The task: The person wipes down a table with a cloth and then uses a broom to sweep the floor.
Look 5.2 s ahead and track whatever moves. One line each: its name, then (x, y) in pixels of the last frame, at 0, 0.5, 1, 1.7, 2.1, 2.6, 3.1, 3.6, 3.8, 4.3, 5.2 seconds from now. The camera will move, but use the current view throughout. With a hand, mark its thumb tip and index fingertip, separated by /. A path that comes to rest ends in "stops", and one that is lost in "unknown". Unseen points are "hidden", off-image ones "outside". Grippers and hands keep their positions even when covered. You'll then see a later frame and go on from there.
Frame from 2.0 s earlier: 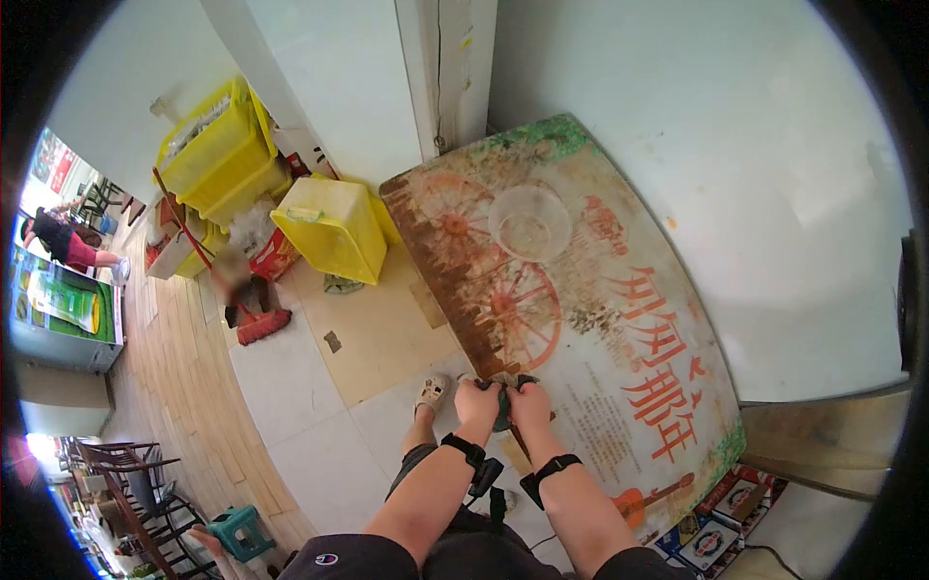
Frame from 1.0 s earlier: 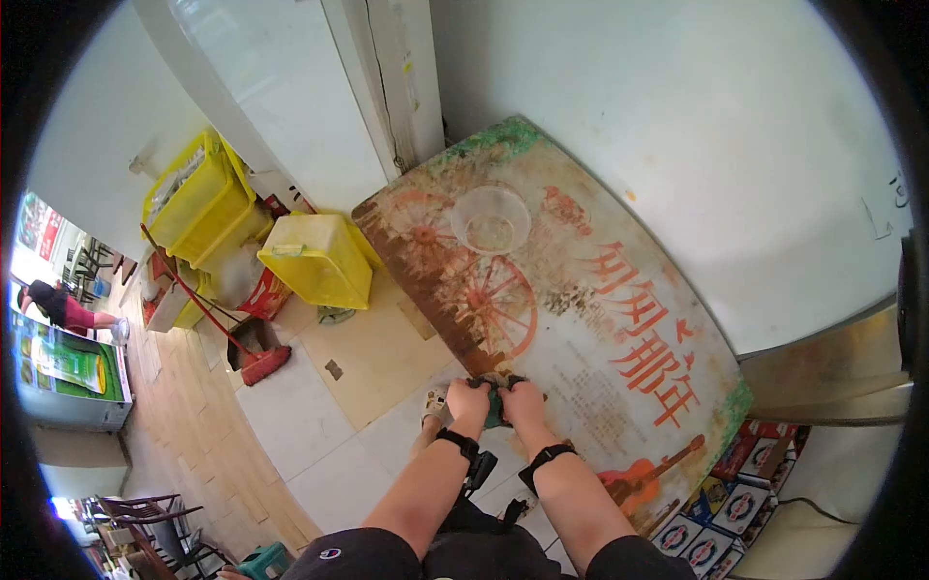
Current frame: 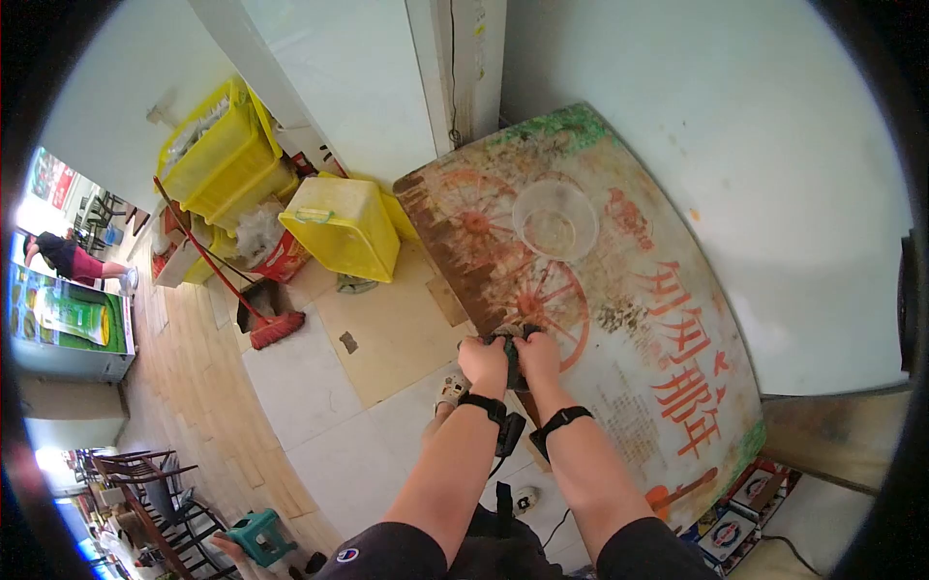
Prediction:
dark green-grey cloth: (512, 355) (530, 416) (525, 369) (524, 373) (527, 398) (527, 357) (523, 367) (509, 395) (511, 385) (507, 358) (527, 382)
left hand: (500, 338)/(480, 344) (523, 401)/(505, 403) (514, 355)/(501, 351) (518, 355)/(505, 351) (520, 384)/(508, 377) (510, 337)/(508, 332) (519, 347)/(507, 339) (501, 383)/(486, 386) (503, 369)/(488, 372) (497, 343)/(481, 345) (518, 367)/(511, 362)
right hand: (514, 337)/(527, 348) (539, 407)/(546, 423) (528, 356)/(534, 374) (533, 360)/(542, 371) (531, 389)/(537, 402) (530, 348)/(537, 363) (534, 355)/(543, 364) (514, 386)/(525, 393) (516, 369)/(527, 378) (511, 344)/(523, 354) (533, 370)/(537, 384)

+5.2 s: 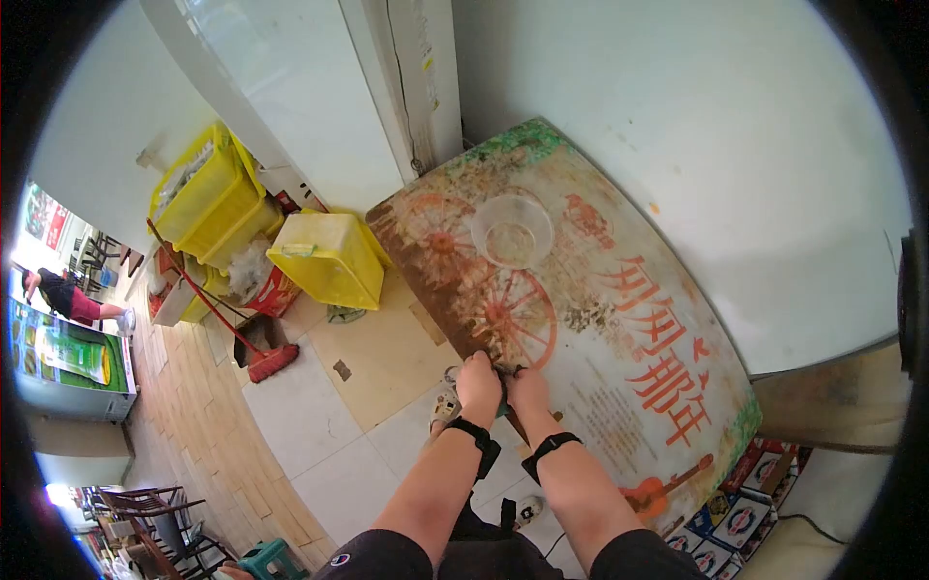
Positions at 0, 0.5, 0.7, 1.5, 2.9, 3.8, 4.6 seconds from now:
dark green-grey cloth: (502, 386) (499, 357) (497, 340) (557, 389) (577, 375) (597, 350) (592, 357)
left hand: (491, 371)/(484, 367) (487, 341)/(480, 336) (487, 319)/(478, 313) (510, 375)/(518, 365) (551, 379)/(570, 361) (574, 352)/(585, 342) (576, 370)/(575, 348)
right hand: (508, 374)/(514, 387) (502, 347)/(511, 358) (499, 325)/(508, 336) (570, 415)/(580, 400) (580, 382)/(600, 368) (612, 365)/(618, 343) (610, 363)/(618, 338)

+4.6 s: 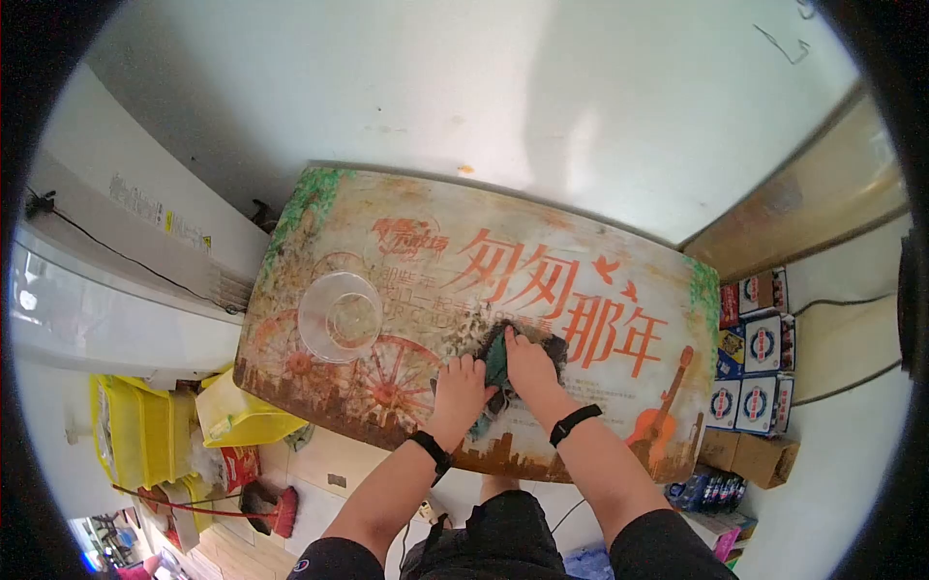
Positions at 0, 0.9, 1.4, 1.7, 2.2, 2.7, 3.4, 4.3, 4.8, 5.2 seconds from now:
dark green-grey cloth: (498, 367) (503, 421) (508, 409) (504, 378) (494, 335) (494, 404) (488, 348) (487, 394) (483, 346) (487, 322)
left hand: (491, 390)/(475, 373) (180, 280)/(179, 268) (497, 436)/(499, 427) (493, 399)/(491, 391) (484, 353)/(479, 344) (477, 435)/(479, 405) (472, 370)/(471, 345) (477, 428)/(476, 399) (474, 375)/(471, 349) (476, 361)/(473, 332)
right hand: (520, 360)/(512, 328) (533, 439)/(531, 410) (516, 418)/(518, 391) (509, 381)/(504, 357) (504, 338)/(492, 315) (505, 418)/(501, 393) (498, 359)/(492, 335) (497, 411)/(493, 385) (498, 361)/(488, 335) (494, 333)/(484, 307)

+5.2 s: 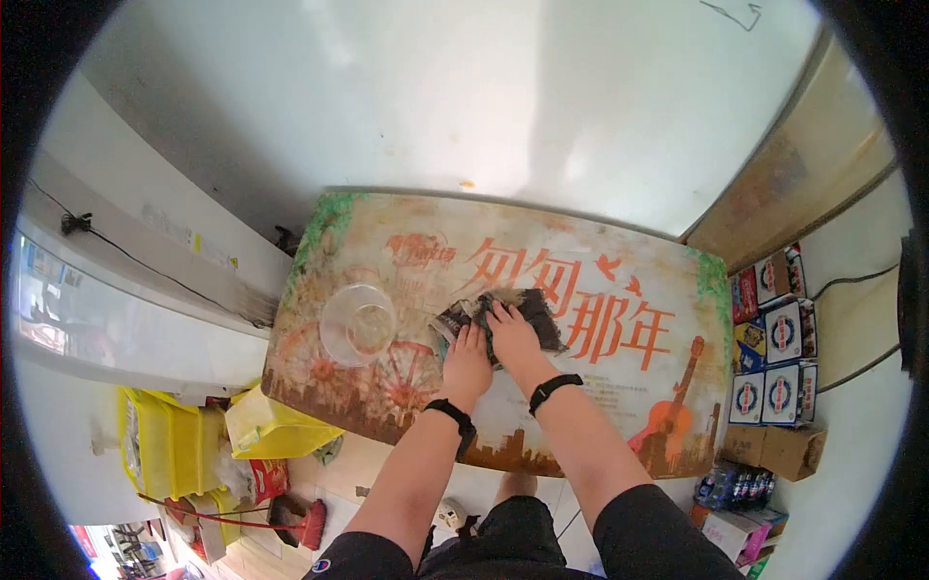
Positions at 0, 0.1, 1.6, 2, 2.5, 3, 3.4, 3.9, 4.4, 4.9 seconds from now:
dark green-grey cloth: (493, 323) (494, 330) (506, 376) (504, 393) (503, 316) (511, 398) (512, 351) (522, 310) (516, 328) (520, 406)
left hand: (485, 360)/(481, 334) (487, 366)/(484, 341) (491, 385)/(490, 379) (494, 405)/(492, 401) (499, 332)/(498, 331) (502, 415)/(500, 411) (508, 365)/(505, 364) (513, 321)/(513, 317) (511, 348)/(507, 348) (501, 440)/(503, 417)
right hand: (501, 334)/(491, 310) (509, 343)/(496, 316) (515, 357)/(531, 355) (513, 376)/(529, 380) (514, 306)/(526, 306) (519, 392)/(537, 394) (520, 341)/(535, 348) (529, 297)/(540, 299) (525, 321)/(537, 321) (531, 426)/(528, 399)

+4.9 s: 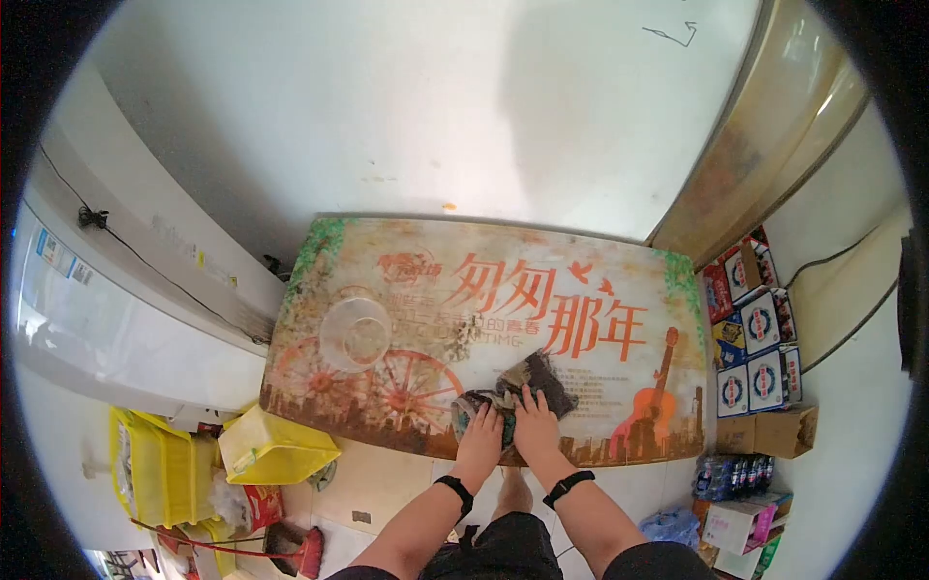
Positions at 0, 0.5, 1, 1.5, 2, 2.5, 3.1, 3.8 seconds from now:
dark green-grey cloth: (511, 402) (508, 345) (502, 298) (494, 423) (483, 382) (473, 382) (465, 434) (468, 369)
left hand: (496, 435)/(496, 413) (496, 380)/(495, 361) (490, 329)/(490, 317) (475, 457)/(476, 444) (467, 415)/(467, 401) (461, 411)/(461, 403) (455, 454)/(456, 441) (459, 392)/(458, 383)
right hand: (523, 420)/(517, 395) (516, 363)/(514, 341) (511, 310)/(506, 293) (501, 443)/(496, 424) (491, 400)/(487, 386) (488, 400)/(484, 390) (480, 452)/(481, 445) (483, 380)/(484, 375)

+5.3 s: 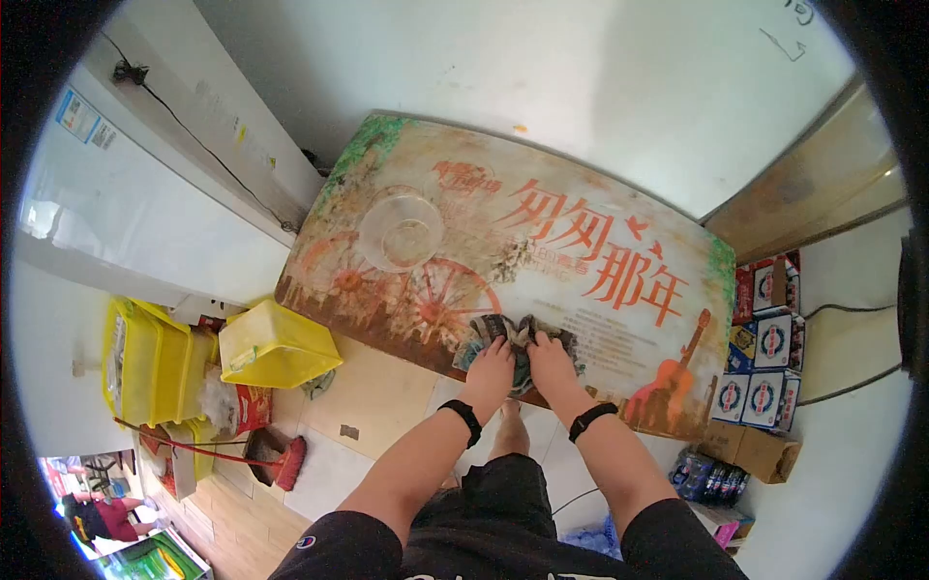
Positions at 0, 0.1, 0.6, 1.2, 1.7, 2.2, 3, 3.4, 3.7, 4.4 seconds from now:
dark green-grey cloth: (517, 348) (517, 339) (513, 296) (500, 368) (496, 314) (492, 366) (481, 317) (482, 363) (481, 354) (477, 303)
left hand: (508, 369)/(508, 355) (508, 359)/(506, 345) (499, 316)/(501, 303) (483, 371)/(488, 362) (481, 311)/(485, 303) (475, 370)/(480, 362) (462, 316)/(465, 306) (466, 368)/(468, 356) (465, 361)/(468, 345) (459, 302)/(460, 293)
right hand: (538, 361)/(535, 353) (538, 350)/(535, 342) (530, 310)/(534, 296) (507, 376)/(519, 372) (503, 318)/(515, 316) (496, 381)/(509, 366) (489, 323)/(498, 315) (487, 374)/(498, 368) (486, 363)/(497, 359) (484, 311)/(496, 302)

